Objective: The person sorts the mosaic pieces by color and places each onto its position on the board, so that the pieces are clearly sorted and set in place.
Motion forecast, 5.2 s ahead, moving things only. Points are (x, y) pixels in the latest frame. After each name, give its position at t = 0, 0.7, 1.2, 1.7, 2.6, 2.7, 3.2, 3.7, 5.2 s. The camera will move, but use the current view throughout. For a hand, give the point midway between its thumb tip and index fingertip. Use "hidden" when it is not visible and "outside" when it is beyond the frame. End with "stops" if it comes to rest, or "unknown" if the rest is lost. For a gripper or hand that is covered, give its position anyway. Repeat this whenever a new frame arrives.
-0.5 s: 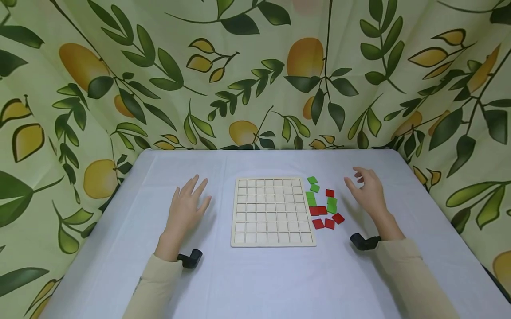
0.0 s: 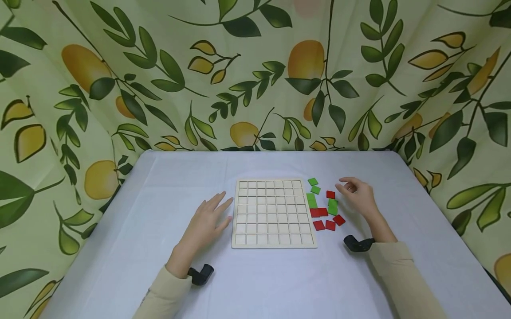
green square mosaic tile: (315, 190) (315, 190) (315, 190) (315, 190) (313, 188) (309, 188) (298, 191) (285, 193) (260, 200)
left hand: (233, 209) (251, 228) (256, 236) (259, 239) (257, 245) stops
right hand: (342, 183) (329, 188) (324, 190) (323, 192) (321, 190) (318, 190) (306, 194) (292, 197) (266, 202)

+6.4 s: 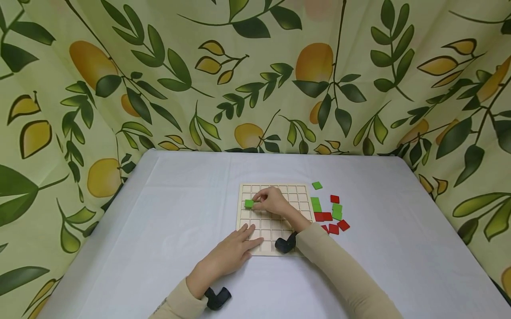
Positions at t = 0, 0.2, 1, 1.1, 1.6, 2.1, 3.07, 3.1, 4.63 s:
right hand: (254, 206) (253, 205) (250, 206) (250, 207) (253, 206) (259, 203) (282, 195) (283, 195) (320, 185)

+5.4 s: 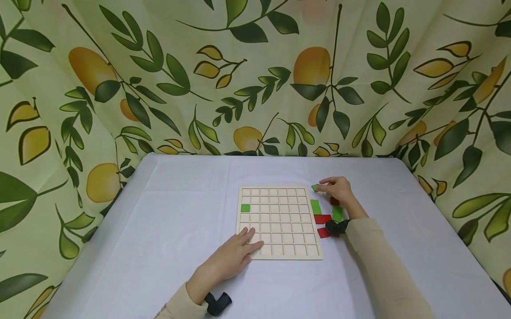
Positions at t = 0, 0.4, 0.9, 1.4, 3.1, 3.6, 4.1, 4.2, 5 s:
green square mosaic tile: (316, 188) (316, 188) (317, 188) (316, 188) (306, 192) (300, 195) (293, 198) (292, 198) (284, 204)
right hand: (322, 186) (323, 187) (323, 188) (323, 190) (312, 194) (307, 197) (301, 201) (300, 201) (291, 207)

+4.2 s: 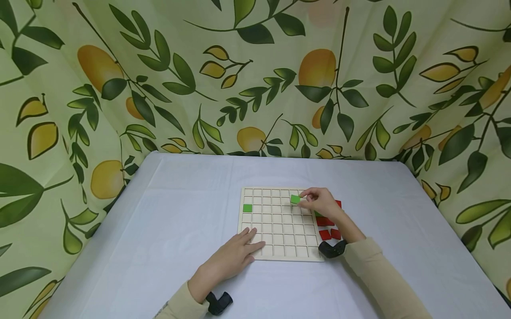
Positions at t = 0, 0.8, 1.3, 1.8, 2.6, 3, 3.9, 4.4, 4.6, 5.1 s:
green square mosaic tile: (295, 199) (287, 205) (282, 205) (276, 206) (266, 207) (262, 208) (257, 207) stops
right hand: (302, 203) (294, 208) (288, 210) (281, 210) (271, 210) (267, 211) (262, 210) (261, 211) (262, 210) (271, 210)

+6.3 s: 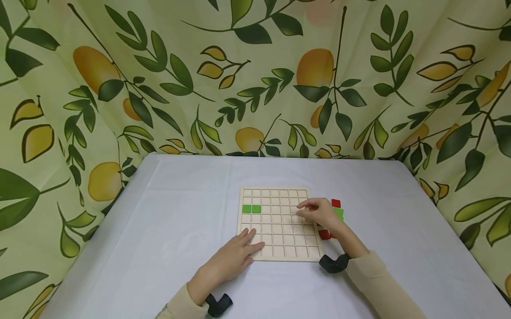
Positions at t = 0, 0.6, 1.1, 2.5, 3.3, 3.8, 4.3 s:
right hand: (301, 212) (320, 212) (333, 208) (346, 213) stops

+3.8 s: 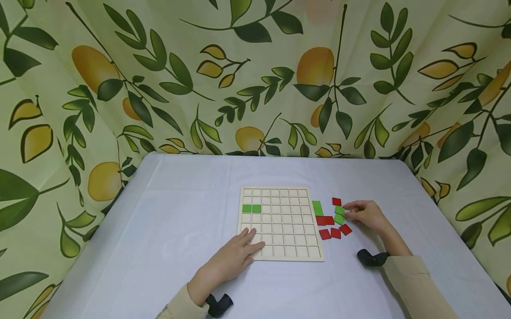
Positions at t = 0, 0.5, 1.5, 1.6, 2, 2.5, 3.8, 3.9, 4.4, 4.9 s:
green square mosaic tile: (339, 210) (340, 210) (335, 208) (334, 207) (330, 207) (322, 208) (302, 210) (299, 210) (292, 211) (287, 212)
right hand: (348, 213) (348, 213) (342, 211) (341, 210) (337, 209) (329, 211) (309, 214) (307, 214) (298, 215) (293, 215)

